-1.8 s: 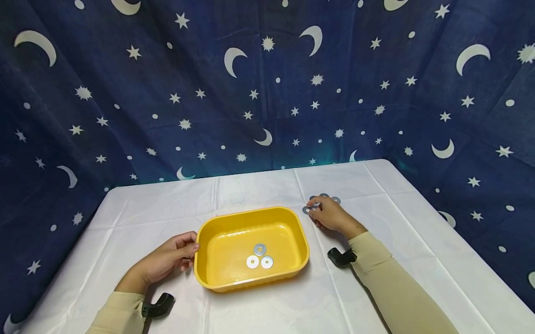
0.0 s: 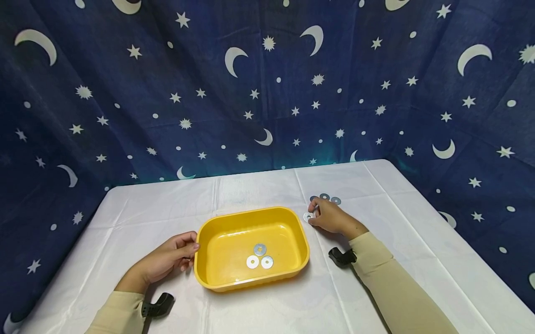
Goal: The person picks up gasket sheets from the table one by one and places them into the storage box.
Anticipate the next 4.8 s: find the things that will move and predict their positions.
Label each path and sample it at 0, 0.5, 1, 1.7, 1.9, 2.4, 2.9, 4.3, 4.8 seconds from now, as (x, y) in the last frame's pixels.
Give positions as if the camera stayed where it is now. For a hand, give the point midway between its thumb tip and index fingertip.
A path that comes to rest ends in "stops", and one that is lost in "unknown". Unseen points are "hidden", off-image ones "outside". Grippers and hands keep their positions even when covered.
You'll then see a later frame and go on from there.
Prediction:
round metal gasket washer: (308, 217) (308, 219) (307, 219) (304, 217) (301, 214) (298, 213) (282, 225) (236, 255) (239, 261)
right hand: (312, 218) (313, 217) (312, 216) (307, 211) (304, 210) (299, 209) (283, 220) (237, 255) (241, 259)

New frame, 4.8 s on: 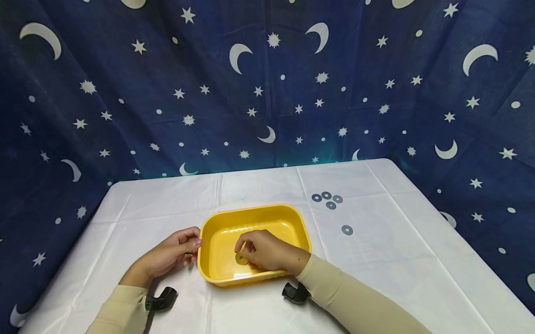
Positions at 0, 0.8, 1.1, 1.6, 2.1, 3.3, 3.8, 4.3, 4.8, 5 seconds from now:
right hand: (243, 256) (242, 256) (242, 257) (245, 246) (275, 242) (340, 233) (348, 232) (351, 232) stops

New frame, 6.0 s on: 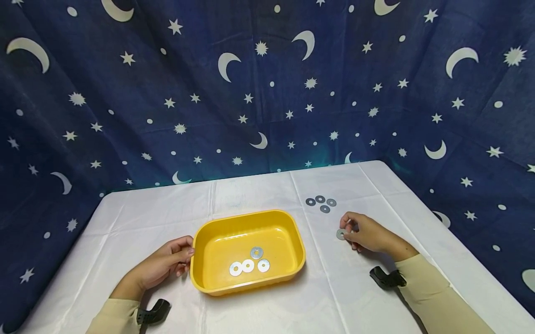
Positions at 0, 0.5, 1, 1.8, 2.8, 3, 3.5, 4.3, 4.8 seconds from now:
round metal gasket washer: (342, 234) (340, 235) (337, 236) (327, 237) (288, 232) (276, 233) (257, 240) (241, 248) (240, 254)
right hand: (347, 234) (345, 233) (340, 232) (329, 237) (289, 230) (277, 231) (259, 235) (242, 247) (241, 254)

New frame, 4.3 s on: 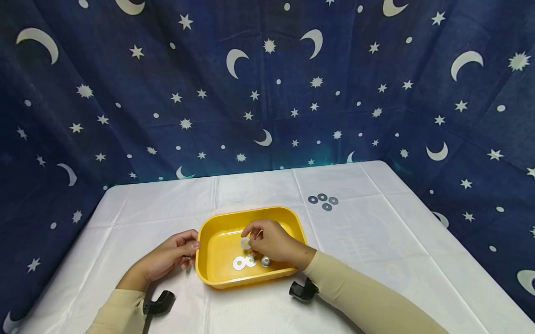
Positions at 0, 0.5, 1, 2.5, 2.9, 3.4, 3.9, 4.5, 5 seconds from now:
right hand: (247, 243) (246, 249) (246, 249) (268, 222) (294, 204) (318, 197) (327, 203) (330, 207) (331, 210)

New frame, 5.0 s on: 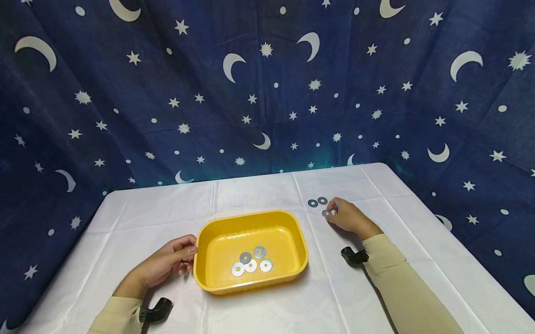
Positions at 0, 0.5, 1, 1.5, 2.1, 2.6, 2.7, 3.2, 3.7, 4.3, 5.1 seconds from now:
round metal gasket washer: (326, 213) (326, 214) (326, 214) (325, 215) (321, 214) (313, 211) (311, 210) (300, 217) (279, 231) (257, 244) (225, 262)
right hand: (331, 213) (331, 215) (331, 213) (330, 212) (324, 210) (317, 207) (315, 207) (303, 215) (279, 229) (259, 243) (226, 262)

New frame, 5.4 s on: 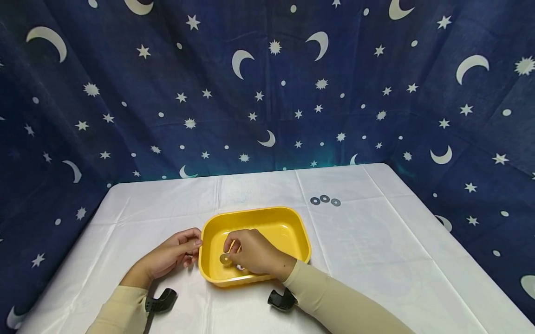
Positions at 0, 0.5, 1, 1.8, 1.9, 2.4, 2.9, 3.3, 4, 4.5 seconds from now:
right hand: (227, 259) (231, 262) (232, 262) (246, 249) (254, 246) (298, 221) (327, 207) (335, 204) stops

